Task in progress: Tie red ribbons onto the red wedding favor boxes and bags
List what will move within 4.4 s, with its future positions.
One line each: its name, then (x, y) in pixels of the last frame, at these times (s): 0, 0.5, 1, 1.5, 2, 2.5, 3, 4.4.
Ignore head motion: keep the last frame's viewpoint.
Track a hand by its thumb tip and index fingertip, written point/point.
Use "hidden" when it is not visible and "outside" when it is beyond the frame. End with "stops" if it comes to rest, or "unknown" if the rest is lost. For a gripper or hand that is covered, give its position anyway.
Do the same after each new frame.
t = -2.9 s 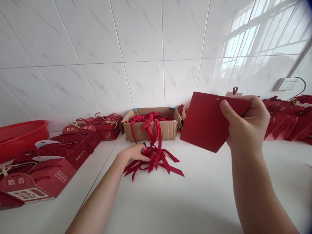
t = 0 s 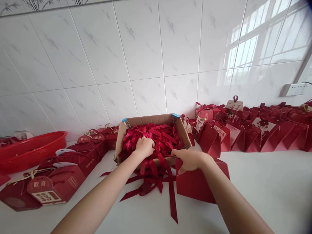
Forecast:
plain red favor box: (200, 182) (195, 171) (198, 167) (183, 193) (186, 181) (181, 188) (177, 185) (187, 186)
red handle strap with gold stud: hidden (148, 133) (154, 141) (150, 153) (154, 152) (155, 155) (155, 149) (156, 149)
left hand: (157, 143)/(156, 139) (151, 133)/(157, 128) (153, 142)/(152, 141) (153, 157)/(155, 157) (152, 152)/(156, 154) (152, 155)/(157, 156) (151, 149)/(156, 150) (150, 148)/(154, 153)
right hand: (181, 175)/(171, 159) (179, 157)/(170, 140) (189, 150)/(180, 134) (177, 179)/(158, 161) (183, 167)/(169, 149) (180, 174)/(162, 158) (175, 174)/(158, 151) (175, 177)/(160, 149)

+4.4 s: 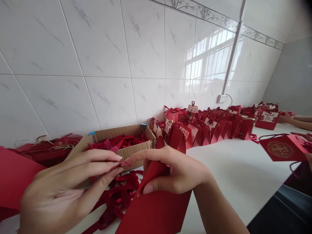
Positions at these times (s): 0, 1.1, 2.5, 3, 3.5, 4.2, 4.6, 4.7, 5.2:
plain red favor box: (158, 205) (140, 170) (136, 186) (137, 184) (141, 182) (141, 173) stops
red handle strap with gold stud: (119, 165) (127, 158) (113, 177) (92, 174) (110, 185) (121, 182) stops
left hand: (111, 166)/(117, 172) (121, 164)/(126, 163) unknown
right hand: (144, 198)/(124, 165) (140, 155)/(135, 154) (129, 185)/(142, 175) (136, 180)/(147, 170) (136, 181)/(144, 172) (140, 175)/(148, 186) (137, 179)/(146, 181) (137, 179)/(146, 180) (137, 177)/(145, 177)

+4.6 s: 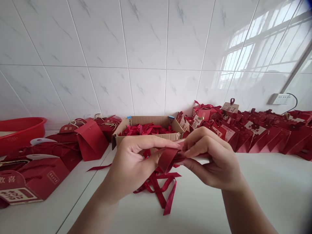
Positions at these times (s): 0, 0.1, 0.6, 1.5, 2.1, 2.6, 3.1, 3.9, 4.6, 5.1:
plain red favor box: (185, 153) (185, 153) (186, 153) (178, 144) (188, 143) (201, 145) (189, 147) (186, 159) (202, 166) (247, 154)
red handle strap with gold stud: (167, 159) (167, 159) (167, 159) (172, 155) (208, 156) (199, 148) (178, 145) (180, 136) (199, 131) (261, 138)
left hand: (167, 149)/(181, 146) (167, 148)/(180, 147) (169, 149)/(182, 150) (165, 144)/(176, 137) (177, 152)/(176, 142) (176, 148)/(174, 140) (171, 145)/(176, 142) (171, 142)/(169, 137) (112, 120)/(104, 115) (85, 132)/(79, 133)
right hand: (181, 159)/(191, 162) (180, 159)/(191, 162) (180, 158)/(190, 159) (180, 153)/(191, 162) (186, 147)/(196, 153) (183, 142)/(192, 147) (180, 143)/(189, 146) (173, 150)/(181, 144) (189, 140)/(189, 136) (252, 136)/(264, 137)

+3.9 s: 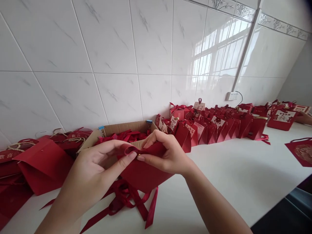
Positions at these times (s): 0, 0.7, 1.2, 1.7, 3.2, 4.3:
plain red favor box: (146, 170) (173, 169) (213, 147) (217, 144) stops
plain red favor box: (45, 166) (45, 166) (46, 162) hidden (182, 148) (182, 148)
cardboard box of red ribbons: (122, 138) (122, 138) (122, 138) (122, 138) (113, 150) (119, 150)
red handle strap with gold stud: (131, 150) (164, 137) (220, 132) (223, 127) stops
left hand: (137, 153)/(135, 148) (68, 139)/(56, 134) (32, 160)/(23, 162) unknown
right hand: (139, 161)/(147, 153) (161, 145)/(162, 141) (215, 131)/(223, 130) (169, 161)/(168, 145) (137, 145)/(134, 141) (132, 158)/(137, 160)

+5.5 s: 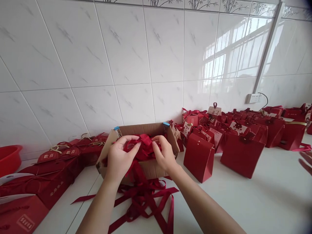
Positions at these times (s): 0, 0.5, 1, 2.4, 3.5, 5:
tangled bunch of red ribbon: (143, 146) (145, 147) (150, 147) (153, 150) (155, 143) (154, 155)
left hand: (139, 142)/(138, 139) (147, 146)/(146, 143) (149, 147)/(147, 143) (151, 148)/(151, 143) (153, 143)/(148, 141) (152, 146)/(152, 156)
right hand: (154, 143)/(152, 143) (149, 146)/(147, 142) (152, 148)/(150, 144) (153, 146)/(152, 144) (161, 144)/(156, 147) (161, 151)/(152, 158)

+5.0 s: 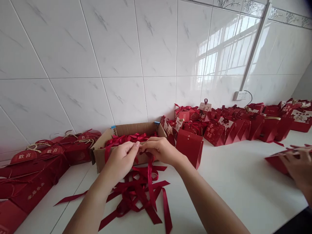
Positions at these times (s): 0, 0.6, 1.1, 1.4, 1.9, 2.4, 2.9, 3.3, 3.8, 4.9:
plain red favor box: (190, 148) (187, 151) (169, 153) (153, 168) (152, 164) (146, 157) (146, 157) (150, 156) (152, 160) (160, 150)
red handle strap with gold stud: hidden (195, 156) (167, 154) (149, 168) (144, 159) (141, 159) (144, 158) (147, 143) (145, 141) (142, 137)
tangled bunch of red ribbon: (144, 151) (146, 141) hidden hidden hidden hidden hidden hidden hidden hidden
left hand: (142, 142)/(142, 152) (136, 140)/(138, 141) (144, 147)/(136, 128) (143, 148)/(133, 126) (139, 140)/(139, 137) (137, 143)/(138, 142) (139, 145)/(140, 142) (149, 151)/(142, 142) (146, 143)/(140, 143) (128, 139)/(127, 145)
right hand: (151, 147)/(141, 154) (195, 144)/(194, 144) (177, 140)/(176, 140) (155, 142)/(156, 144) (150, 141)/(151, 143) (146, 145)/(146, 146) (151, 142)/(149, 142) (150, 140)/(159, 135) (148, 142)/(159, 138) (159, 132)/(169, 133)

